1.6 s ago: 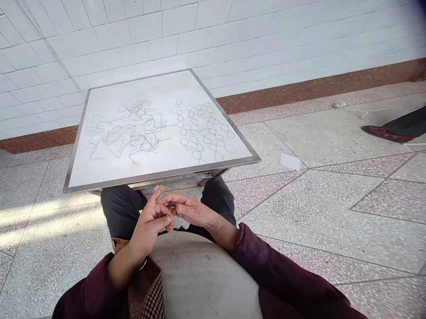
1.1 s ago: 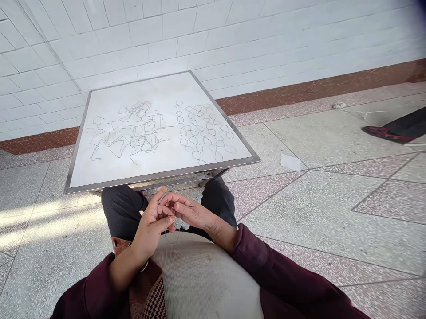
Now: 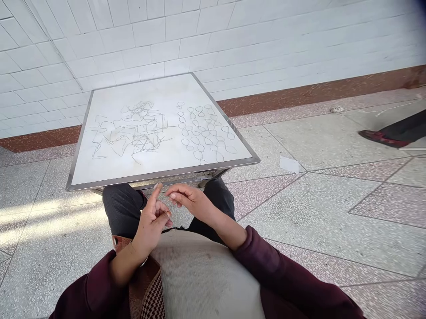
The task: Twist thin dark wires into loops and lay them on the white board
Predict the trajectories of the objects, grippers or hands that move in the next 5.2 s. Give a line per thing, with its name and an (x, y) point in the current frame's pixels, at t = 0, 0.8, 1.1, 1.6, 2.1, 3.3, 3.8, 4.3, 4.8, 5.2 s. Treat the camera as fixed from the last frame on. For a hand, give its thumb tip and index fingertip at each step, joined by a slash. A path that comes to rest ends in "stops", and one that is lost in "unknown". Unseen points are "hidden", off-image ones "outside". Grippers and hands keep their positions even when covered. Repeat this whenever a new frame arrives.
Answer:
thin dark wire: (166, 206) (163, 214) (163, 213) (164, 212) (161, 204) (166, 204) (167, 207) (166, 206) (176, 177) (183, 153)
left hand: (171, 212)/(160, 186) (164, 206)/(157, 188) (160, 204)/(159, 190) (164, 206)/(161, 192) (151, 195)/(149, 186) (166, 205)/(161, 194) (167, 207)/(163, 195) (167, 210)/(164, 196) (156, 200)/(154, 191) (140, 199)/(137, 192)
right hand: (169, 196)/(165, 196) (164, 210)/(166, 211) (167, 209)/(168, 209) (165, 211)/(168, 211) (169, 198)/(168, 205) (166, 200)/(165, 204) (167, 202)/(168, 206) (167, 201)/(170, 206) (178, 175)/(178, 178) (184, 153)/(185, 155)

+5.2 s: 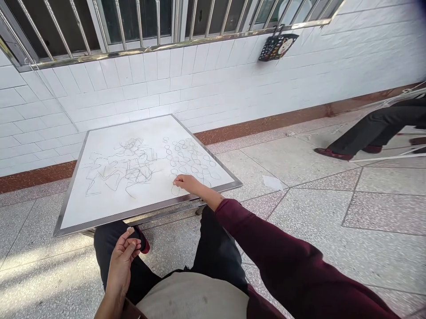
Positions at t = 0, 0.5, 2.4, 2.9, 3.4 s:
thin dark wire: (174, 184) (165, 201) hidden (175, 136) (170, 137)
left hand: (135, 238)/(132, 230) (171, 214)/(166, 195) unknown
right hand: (174, 183)/(176, 186) (166, 202)/(166, 205) unknown

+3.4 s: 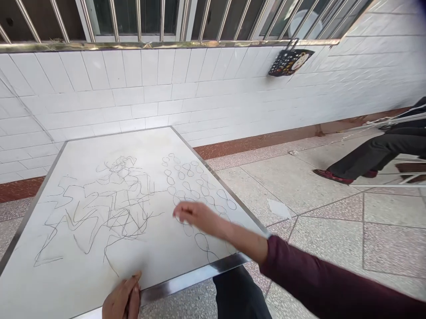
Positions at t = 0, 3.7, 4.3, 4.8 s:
left hand: (135, 288)/(140, 274) outside outside outside/(110, 316)
right hand: (176, 214)/(174, 219) (145, 286)/(139, 289) (115, 262)/(114, 259) (124, 259)/(122, 256)

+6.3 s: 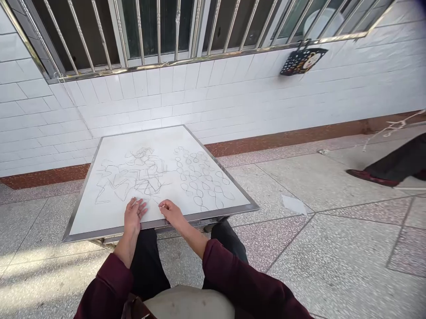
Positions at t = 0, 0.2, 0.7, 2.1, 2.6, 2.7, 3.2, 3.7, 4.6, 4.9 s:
thin dark wire: (150, 201) (152, 205) (150, 205) (165, 236) (168, 250) (163, 254) (167, 248) (170, 248) (173, 248) (174, 251)
left hand: (138, 200)/(136, 199) (135, 198)/(134, 196) (119, 199)/(118, 193) (156, 237)/(154, 224) (165, 249)/(161, 234) (164, 249)/(160, 235) (159, 244)/(161, 237) (167, 258)/(164, 232) stops
right hand: (160, 208)/(160, 207) (163, 212)/(163, 211) (176, 212)/(175, 213) (178, 239)/(176, 242) (178, 245)/(172, 239) (172, 257)/(164, 254) (175, 244)/(171, 245) (179, 245)/(168, 234) (174, 244)/(169, 232) (178, 242)/(174, 244)

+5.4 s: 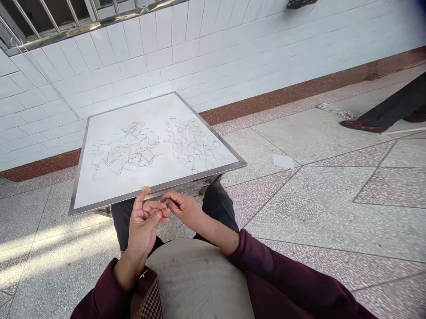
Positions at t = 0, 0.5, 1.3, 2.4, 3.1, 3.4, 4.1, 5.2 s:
left hand: (161, 210)/(148, 189) (162, 209)/(147, 190) (157, 207)/(166, 195) (162, 209)/(175, 195) (166, 210)/(181, 199) (165, 214)/(181, 205) (166, 217)/(182, 210) (161, 208)/(146, 185)
right hand: (168, 201)/(162, 204) (161, 210)/(160, 205) (166, 203)/(169, 211) (168, 200)/(170, 204) (166, 199)/(168, 203) (164, 198)/(167, 205) (163, 198)/(164, 204) (166, 194)/(166, 197)

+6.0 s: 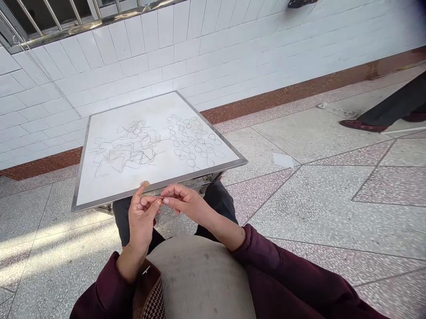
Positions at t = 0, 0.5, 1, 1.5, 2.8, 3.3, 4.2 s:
thin dark wire: (161, 198) (161, 197) (161, 196) (164, 190) (163, 206) stops
left hand: (160, 199)/(147, 183) (160, 195)/(149, 181) (159, 192)/(150, 180) (145, 193)/(145, 185) (165, 208)/(153, 181) (166, 209)/(154, 182) (162, 204)/(155, 185)
right hand: (163, 199)/(162, 197) (161, 199)/(163, 196) (161, 195)/(163, 196) (171, 181)/(172, 184) (163, 203)/(167, 208) (163, 206)/(166, 212) (163, 207)/(167, 213)

